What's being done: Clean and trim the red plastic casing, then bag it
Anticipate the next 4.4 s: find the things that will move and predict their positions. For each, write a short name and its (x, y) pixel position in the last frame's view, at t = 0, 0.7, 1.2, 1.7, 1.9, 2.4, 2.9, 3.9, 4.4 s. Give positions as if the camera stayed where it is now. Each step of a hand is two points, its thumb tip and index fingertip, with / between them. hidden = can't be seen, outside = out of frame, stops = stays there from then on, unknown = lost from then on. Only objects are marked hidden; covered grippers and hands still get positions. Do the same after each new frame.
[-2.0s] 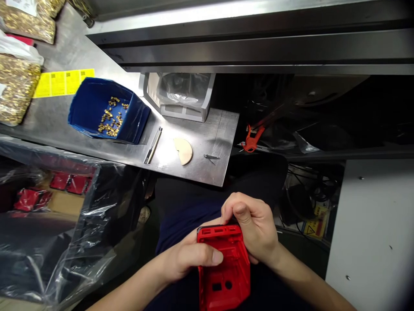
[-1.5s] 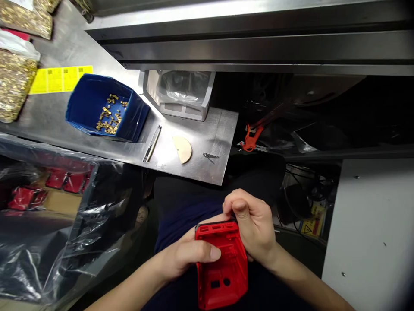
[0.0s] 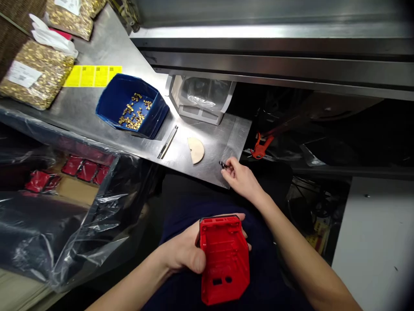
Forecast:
red plastic casing with black trim: (224, 260) (235, 249) (235, 250) (233, 251) (235, 250) (234, 251) (236, 250) (230, 251) (231, 249)
metal nail clipper: (224, 165) (232, 218) (247, 185) (248, 187) (236, 219) (229, 220) (230, 220) (220, 158) (221, 158)
left hand: (197, 266)/(241, 217) (242, 256)/(246, 213) (242, 251)/(246, 216) (237, 248)/(243, 213) (239, 248)/(248, 218) (243, 251)/(249, 216) (242, 245)/(245, 214) (229, 250)/(242, 228) (230, 232)/(250, 236)
right hand: (225, 172)/(227, 170) (240, 234)/(235, 225) (252, 193)/(248, 188) (250, 197)/(250, 190) (249, 236)/(241, 223) (243, 235)/(233, 225) (239, 232)/(234, 222) (216, 166)/(223, 158) (238, 182)/(240, 192)

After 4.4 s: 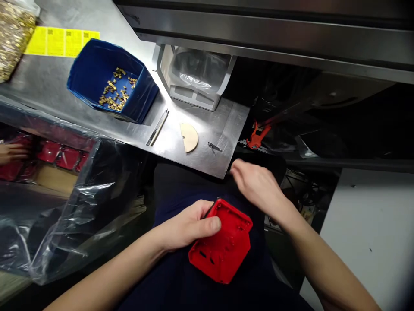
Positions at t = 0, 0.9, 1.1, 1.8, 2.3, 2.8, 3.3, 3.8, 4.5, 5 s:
red plastic casing with black trim: (221, 241) (227, 211) (223, 212) (225, 199) (224, 201) (229, 187) (229, 184) (227, 193) (225, 190) (225, 186)
left hand: (222, 224)/(241, 226) (219, 191)/(227, 176) (216, 178)/(224, 183) (227, 206)/(229, 179) (226, 202)/(229, 186) (221, 174)/(234, 164) (235, 207)/(230, 161) (224, 175)/(236, 170) (227, 179)/(236, 168) (229, 216)/(222, 155)
right hand: (231, 171)/(232, 182) (229, 238)/(225, 235) (221, 238)/(223, 237) (226, 210)/(219, 205) (224, 210)/(219, 205) (228, 205)/(230, 208) (227, 206)/(234, 212) (231, 190)/(230, 204) (229, 186)/(228, 206) (232, 182)/(232, 205)

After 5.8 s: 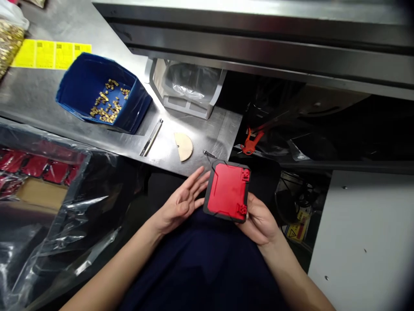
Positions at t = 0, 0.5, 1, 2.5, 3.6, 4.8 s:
red plastic casing with black trim: (228, 191) (174, 204) (165, 229) (182, 233) (182, 230) (182, 234)
beige half-round sponge: (184, 146) (184, 146) (188, 174) (197, 242) (190, 226) (196, 230)
left hand: (190, 201)/(203, 167) (158, 187)/(177, 174) (150, 196)/(179, 195) (182, 197)/(201, 205) stops
right hand: (239, 196)/(235, 208) (199, 169)/(197, 171) (187, 181)/(188, 178) (195, 248)/(204, 247) (195, 237)/(200, 233) (200, 238)/(200, 239)

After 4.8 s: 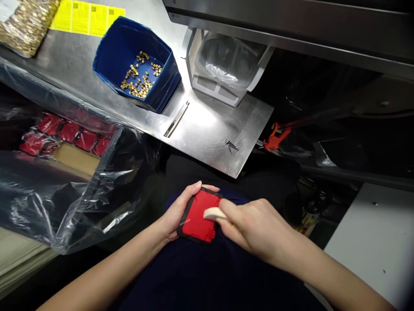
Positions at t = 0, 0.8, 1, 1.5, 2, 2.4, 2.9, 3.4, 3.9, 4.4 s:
red plastic casing with black trim: (200, 215) (184, 204) (181, 195) (175, 197) (177, 200) (175, 202) (159, 185) (197, 202) (184, 180) (207, 158)
beige half-round sponge: (215, 214) (222, 162) (214, 125) (210, 118) stops
orange air blow gun: (276, 137) (276, 137) (276, 137) (272, 139) (242, 197) (217, 207) (237, 192) (235, 191) (273, 142) (274, 132)
left hand: (202, 182)/(217, 191) (176, 175)/(195, 176) (164, 174)/(182, 170) (162, 172)/(183, 168) (172, 182)/(181, 174) (185, 205)/(184, 175) (145, 179)/(162, 162) (188, 220)/(207, 178) (180, 167)/(188, 159) (209, 145)/(204, 141)
right hand: (220, 223)/(219, 224) (222, 156)/(221, 161) (212, 124)/(218, 128) (279, 141)/(269, 132) (254, 199)/(251, 193) (233, 210)/(233, 205) (236, 204)/(253, 199) (245, 193)/(251, 193) (276, 141)/(269, 135) (272, 137)/(269, 125)

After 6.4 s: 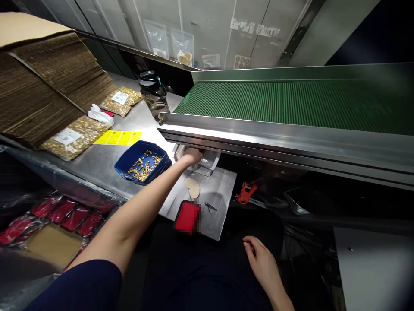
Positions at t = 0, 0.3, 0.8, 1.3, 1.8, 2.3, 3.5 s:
red plastic casing with black trim: (188, 217) (188, 217) (188, 217) (188, 217) (188, 217) (188, 217) (192, 248)
small clear plastic bag: hidden (202, 170) (243, 228) (278, 249) (244, 245) (186, 264) (189, 230)
left hand: (210, 152)/(204, 153) (207, 168)/(205, 176) (236, 223)/(242, 201) (277, 257)/(270, 239) (233, 223)/(236, 221) (177, 269)/(169, 274) (177, 241)/(171, 254)
right hand: (248, 243)/(243, 242) (238, 232)/(234, 230) (239, 222)/(232, 223) (266, 243)/(272, 250) (248, 243)/(257, 255) (204, 259)/(206, 248) (198, 266)/(202, 269)

